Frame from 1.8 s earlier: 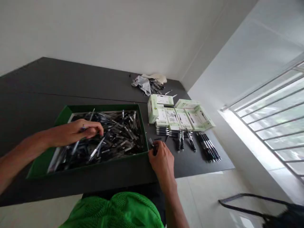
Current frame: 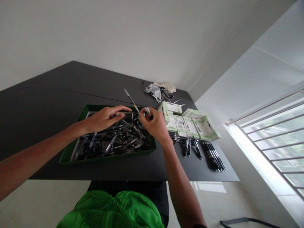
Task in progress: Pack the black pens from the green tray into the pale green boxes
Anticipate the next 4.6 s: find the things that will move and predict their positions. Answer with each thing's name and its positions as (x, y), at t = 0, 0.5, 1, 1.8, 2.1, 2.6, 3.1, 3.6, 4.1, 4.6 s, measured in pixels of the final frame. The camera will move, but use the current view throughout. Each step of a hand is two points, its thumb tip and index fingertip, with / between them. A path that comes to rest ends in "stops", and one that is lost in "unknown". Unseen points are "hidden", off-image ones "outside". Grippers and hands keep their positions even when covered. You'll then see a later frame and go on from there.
black pen: hidden (114, 110) (115, 112) hidden hidden hidden hidden (108, 108) (106, 106) (111, 110)
black pen: (133, 103) (121, 104) (122, 107) (126, 110) (136, 112) (139, 116) (132, 113) (114, 104) (110, 105) (115, 110)
left hand: (127, 116)/(131, 112) (131, 108)/(129, 113) (130, 108)/(128, 114) (134, 114)/(135, 117) (137, 119)/(141, 115) (140, 126)/(146, 116) (134, 116)/(133, 120) (121, 105)/(109, 123) (121, 106)/(125, 112) (114, 102)/(121, 115)
right hand: (140, 114)/(140, 117) (142, 117)/(137, 118) (134, 124)/(129, 124) (134, 123)/(131, 126) (135, 123)/(133, 123) (137, 121)/(134, 122) (163, 124)/(159, 118) (191, 151)/(189, 149) (186, 149)/(187, 149) (170, 145)/(169, 141)

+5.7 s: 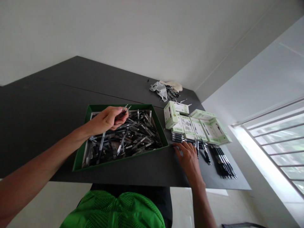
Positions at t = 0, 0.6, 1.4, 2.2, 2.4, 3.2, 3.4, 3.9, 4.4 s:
right hand: (175, 147)/(173, 145) (174, 147)/(171, 144) (180, 148)/(178, 144) (201, 152)/(195, 149) (199, 153)/(194, 151) (198, 154)/(193, 152) stops

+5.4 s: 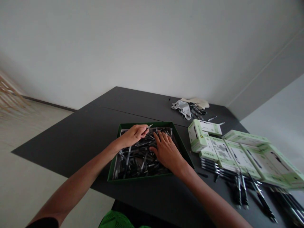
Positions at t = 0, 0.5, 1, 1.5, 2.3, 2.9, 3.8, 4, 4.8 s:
black pen: hidden hidden hidden hidden (141, 119) (144, 124) (145, 126) (146, 127) (148, 131)
black pen: (146, 129) (148, 133) (148, 133) (146, 129) (144, 119) (147, 123) (147, 127) (149, 127) (150, 132)
left hand: (147, 127)/(143, 136) (153, 134)/(145, 139) (152, 135)/(146, 141) (152, 131)/(146, 135) (147, 119)/(146, 127) (150, 125)/(148, 132) (151, 128)/(148, 136) (151, 130)/(148, 137) (153, 135)/(151, 141)
right hand: (151, 146)/(154, 133) (151, 144)/(156, 139) (153, 144)/(157, 141) (155, 139)/(155, 131) (160, 133)/(156, 119) (160, 134)/(156, 119) (160, 137)/(161, 140) (161, 137)/(161, 137) (232, 183)/(242, 185)

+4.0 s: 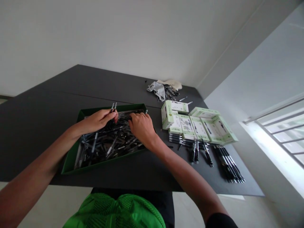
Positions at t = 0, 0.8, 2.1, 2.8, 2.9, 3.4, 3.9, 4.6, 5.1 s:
black pen: (111, 111) (111, 115) (110, 114) (110, 115) (111, 115) (110, 114) (113, 117) (111, 125) (115, 126)
black pen: (114, 111) (114, 115) (114, 114) (114, 114) (115, 114) (114, 114) (117, 117) (107, 121) (111, 123)
small bunch of black pens: (195, 152) (195, 150) (198, 117) (203, 124) (203, 124) (200, 126) stops
left hand: (116, 113)/(115, 121) (117, 118)/(117, 125) (116, 117)/(117, 126) (116, 117)/(116, 125) (117, 118)/(116, 125) (116, 118)/(117, 125) (117, 121)/(119, 126) (111, 128)/(121, 127) (111, 131)/(127, 123)
right hand: (130, 120)/(131, 120) (190, 148)/(197, 148) (193, 117)/(194, 118) (202, 125)/(203, 124) (200, 125)/(203, 124) (198, 112)/(190, 110) (150, 115)/(142, 118) (111, 127)/(117, 126) (117, 127)/(119, 124)

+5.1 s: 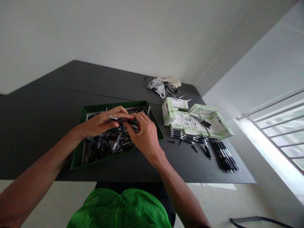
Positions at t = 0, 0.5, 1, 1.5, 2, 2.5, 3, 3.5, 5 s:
black pen: (123, 122) (151, 122) (191, 142) (190, 143) (190, 143) (187, 143) stops
black pen: (120, 118) (115, 117) (115, 115) (114, 115) (112, 110) (113, 109) (118, 110) (118, 110) (121, 120)
left hand: (120, 126)/(134, 119) (118, 121)/(133, 112) (119, 118)/(129, 120) (117, 118)/(127, 120) (122, 118)/(114, 118) (123, 118)/(116, 115) (125, 124)/(124, 118) (125, 124)/(124, 118) (124, 128)/(127, 128)
right hand: (125, 123)/(126, 119) (145, 123)/(145, 121) (190, 142)/(189, 142) (189, 141)/(191, 139) (190, 142)/(190, 140) (173, 143)/(171, 142) (172, 140)/(169, 139) (186, 131)/(183, 138) (140, 105)/(141, 109)

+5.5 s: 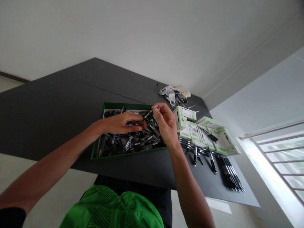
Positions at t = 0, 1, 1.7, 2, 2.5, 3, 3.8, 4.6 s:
black pen: (195, 156) hidden hidden (194, 146) (175, 122) (168, 121) (155, 124) (156, 129)
black pen: (146, 117) (142, 120) (142, 120) (143, 121) (140, 124) (138, 125) (136, 126) (136, 128)
right hand: (155, 109)/(152, 110) (187, 144)/(184, 143) (185, 145)/(183, 143) (188, 142)/(187, 140) (167, 123)/(167, 122) (165, 122)/(164, 120) (151, 125)/(150, 123) (151, 127)/(156, 135)

